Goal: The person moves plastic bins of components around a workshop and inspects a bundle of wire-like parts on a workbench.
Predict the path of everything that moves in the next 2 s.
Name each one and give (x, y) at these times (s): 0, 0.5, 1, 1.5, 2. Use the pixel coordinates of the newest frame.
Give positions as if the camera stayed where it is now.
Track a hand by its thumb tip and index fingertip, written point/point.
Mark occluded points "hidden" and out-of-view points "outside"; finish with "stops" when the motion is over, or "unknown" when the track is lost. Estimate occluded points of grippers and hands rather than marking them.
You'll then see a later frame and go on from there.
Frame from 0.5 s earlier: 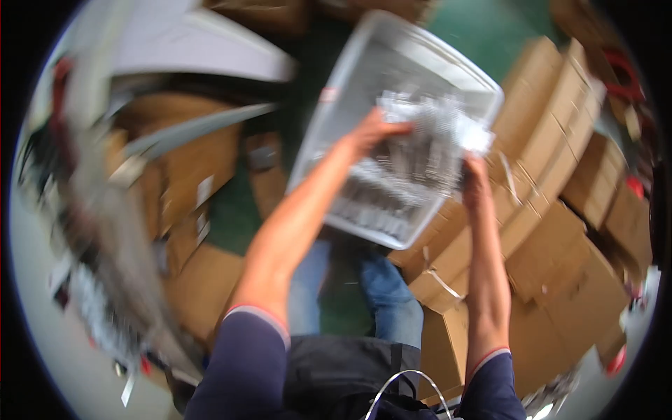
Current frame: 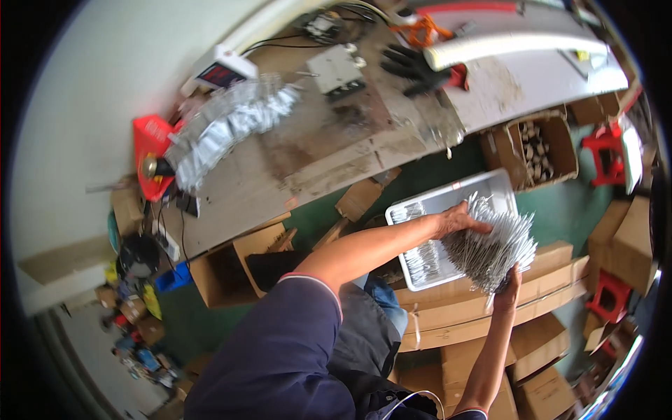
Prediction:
bundle of white-bristled wire brushes: (491, 245) (327, 185) (243, 172) stops
left hand: (488, 230)/(482, 210) (262, 193)/(280, 176) (200, 178)/(215, 173) (200, 175)/(215, 173) (196, 191)/(204, 189)
right hand: (516, 265)/(510, 252) (347, 186)/(366, 164) (226, 154)/(259, 140) (236, 142)/(276, 121) (273, 131)/(291, 123)

